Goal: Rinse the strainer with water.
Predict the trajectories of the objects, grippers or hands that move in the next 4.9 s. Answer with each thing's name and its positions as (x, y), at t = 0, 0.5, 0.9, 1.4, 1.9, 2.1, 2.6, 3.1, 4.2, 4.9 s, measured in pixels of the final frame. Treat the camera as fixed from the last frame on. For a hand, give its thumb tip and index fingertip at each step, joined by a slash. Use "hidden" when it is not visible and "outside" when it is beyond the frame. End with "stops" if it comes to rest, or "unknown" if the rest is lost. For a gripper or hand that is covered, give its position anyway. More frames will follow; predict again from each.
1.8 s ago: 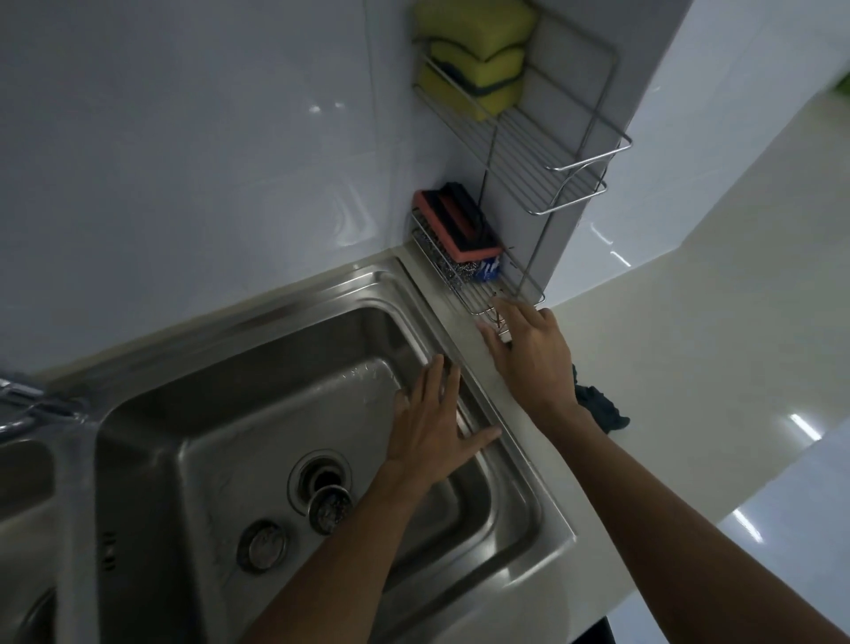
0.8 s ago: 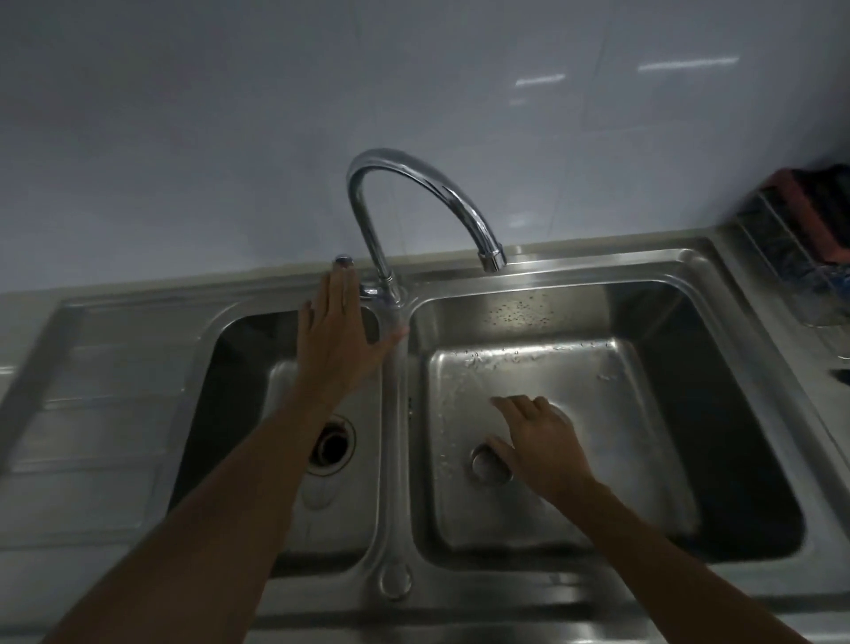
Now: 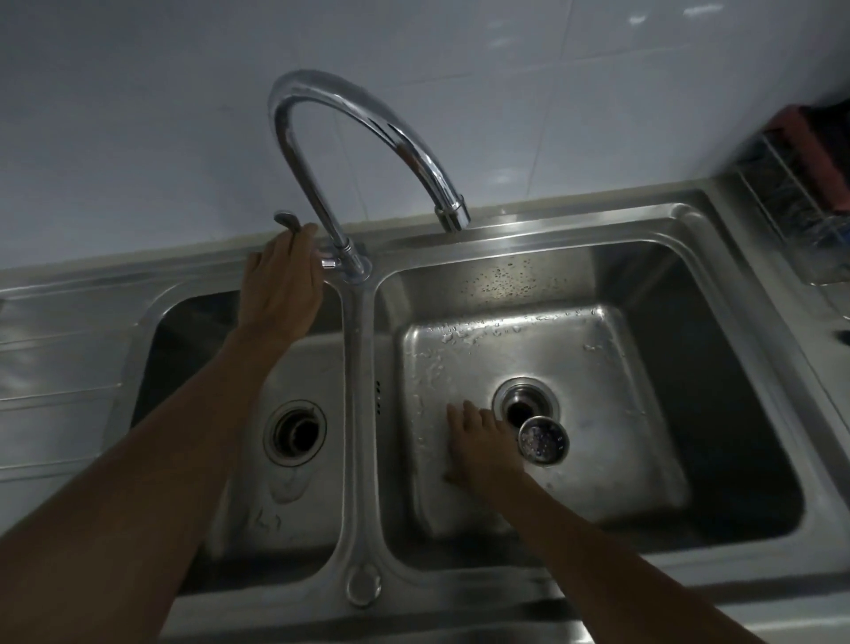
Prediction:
round metal sink strainer: (465, 447) (462, 448) (520, 379) (512, 368) (523, 361) (499, 366) (539, 360) (534, 365) (476, 453) (476, 453)
round metal sink strainer: (542, 441) (542, 441) (542, 441) (542, 441) (542, 441) (542, 441) (542, 441) (542, 441) (533, 450) (520, 396)
left hand: (309, 255)/(306, 231) (312, 243)/(307, 229) (317, 248)/(311, 247) (423, 349)/(398, 310) (439, 389)/(417, 336) (440, 396)/(418, 338) (447, 398)/(426, 353) (446, 396)/(425, 359) (442, 398)/(420, 362) (442, 399)/(418, 367)
right hand: (450, 477)/(457, 406) (459, 476)/(472, 425) (503, 399)/(537, 366) (494, 390)/(528, 348) (508, 385)/(535, 341) (484, 389)/(513, 342) (513, 371)/(557, 352) (543, 345)/(520, 364) (525, 470)/(519, 407) (503, 414)/(534, 377)

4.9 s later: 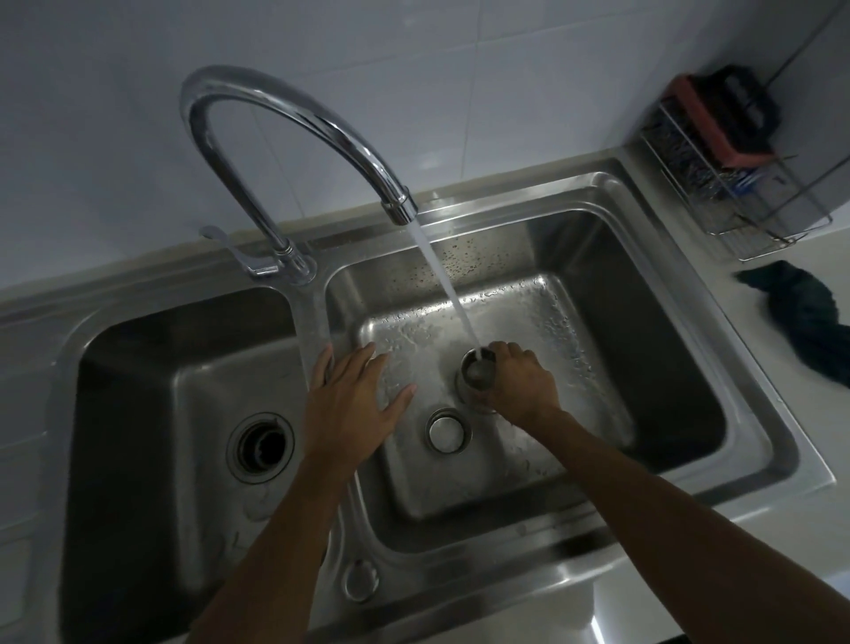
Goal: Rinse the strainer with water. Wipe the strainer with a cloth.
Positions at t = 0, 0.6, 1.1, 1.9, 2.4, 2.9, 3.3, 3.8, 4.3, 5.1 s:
round metal sink strainer: (481, 370) (484, 370) (497, 357) (498, 428) (509, 436) stops
left hand: (408, 387)/(380, 359) (407, 385)/(380, 358) (407, 385)/(379, 360) (407, 385)/(379, 360) (408, 388)/(381, 358) (385, 372)/(356, 340) (246, 238)/(221, 244) (244, 240)/(223, 222) (313, 300)/(283, 289) (587, 388)/(533, 338)
right hand: (468, 390)/(491, 351) (469, 394)/(494, 349) (503, 344)/(477, 355) (492, 445)/(512, 398) (505, 455)/(520, 401) (466, 410)/(482, 357) (473, 385)/(485, 358) (482, 402)/(492, 372) (499, 391)/(509, 390) (599, 375)/(596, 345)

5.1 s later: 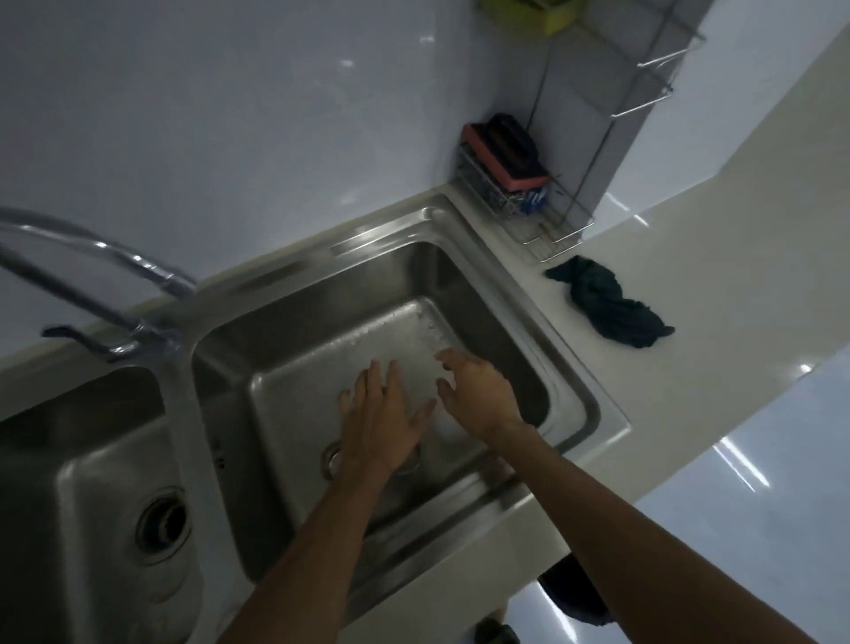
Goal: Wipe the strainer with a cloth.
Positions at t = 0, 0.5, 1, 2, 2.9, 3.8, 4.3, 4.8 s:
round metal sink strainer: (336, 461) (336, 461) hidden hidden (270, 327) (294, 332) (281, 346) (301, 332)
dark teal cloth: (610, 304) (592, 286) (431, 351) (296, 357) (301, 342) (336, 370) (325, 315) (340, 352)
left hand: (432, 392)/(390, 358) (594, 354)/(556, 309) (386, 437)/(370, 407) (274, 339)/(322, 341) (271, 307)/(300, 318) (318, 345)/(263, 269) (333, 357)/(242, 301) (352, 352)/(254, 281)
right hand: (440, 379)/(437, 354) (605, 319)/(601, 289) (430, 356)/(430, 337) (296, 372)/(289, 346) (298, 298)/(297, 314) (313, 324)/(303, 322) (286, 259)/(288, 271) (317, 318)/(301, 300)

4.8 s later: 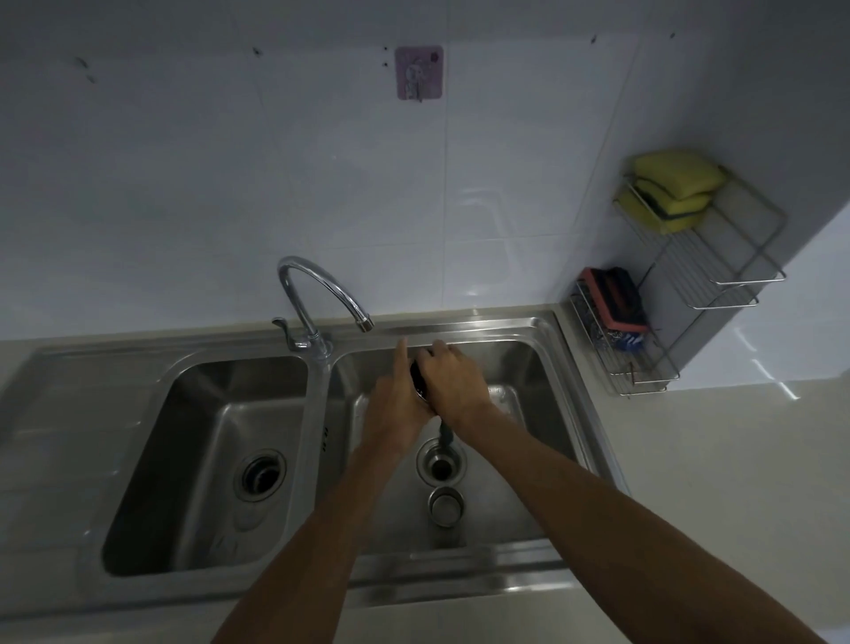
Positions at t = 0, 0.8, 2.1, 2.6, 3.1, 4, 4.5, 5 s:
round metal sink strainer: (418, 378) (389, 510) stops
round metal sink strainer: (445, 506) (445, 506) (435, 416) (433, 428) (451, 402) (459, 424) (475, 440) (488, 453)
dark teal cloth: (434, 402) (518, 468) (449, 447) (449, 431) (475, 442) (470, 459) (491, 410) (623, 420)
left hand: (444, 405)/(403, 337) (394, 519)/(382, 487) (440, 397)/(465, 425) (439, 393)/(458, 421) (474, 432)/(441, 357) (461, 442)/(460, 379) (499, 430)/(489, 392) (504, 475)/(481, 439)
right hand: (430, 374)/(424, 357) (505, 443)/(511, 432) (458, 409)/(461, 405) (459, 399)/(463, 393) (461, 402)/(453, 399) (468, 421)/(466, 427) (494, 418)/(488, 408) (648, 396)/(647, 394)

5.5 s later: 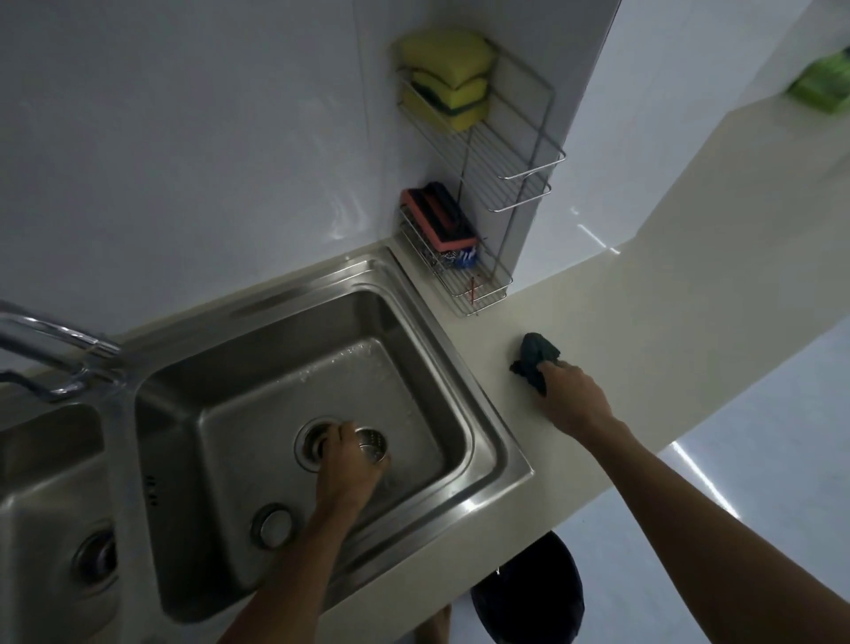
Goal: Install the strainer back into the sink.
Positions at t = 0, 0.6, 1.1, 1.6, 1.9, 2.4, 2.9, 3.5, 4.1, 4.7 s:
round metal sink strainer: (274, 526) (274, 526) (274, 526) (274, 526) (274, 526) (274, 526) (274, 526) (265, 492) (9, 523) (78, 561)
round metal sink strainer: (368, 446) (358, 412) (309, 432) (304, 431) (311, 444) (319, 445) stops
dark teal cloth: (535, 361) (557, 369) (557, 369) (557, 369) (557, 369) (557, 369) (557, 369) (557, 369) hidden hidden
left hand: (391, 459)/(357, 431) (377, 431)/(325, 372) (328, 456)/(272, 398) (234, 488)/(185, 447) (218, 503)/(170, 463) (212, 501)/(174, 468) (209, 501)/(175, 471) (204, 508)/(166, 468) (15, 603)/outside (63, 609)/(11, 574)
right hand: (546, 388)/(546, 378) (344, 431)/(359, 396) (294, 462)/(311, 424) (296, 457)/(302, 410) (309, 463)/(310, 423) (317, 464)/(317, 426) (273, 546)/(256, 482) (270, 520)/(253, 469) (6, 565)/outside (81, 584)/(74, 533)

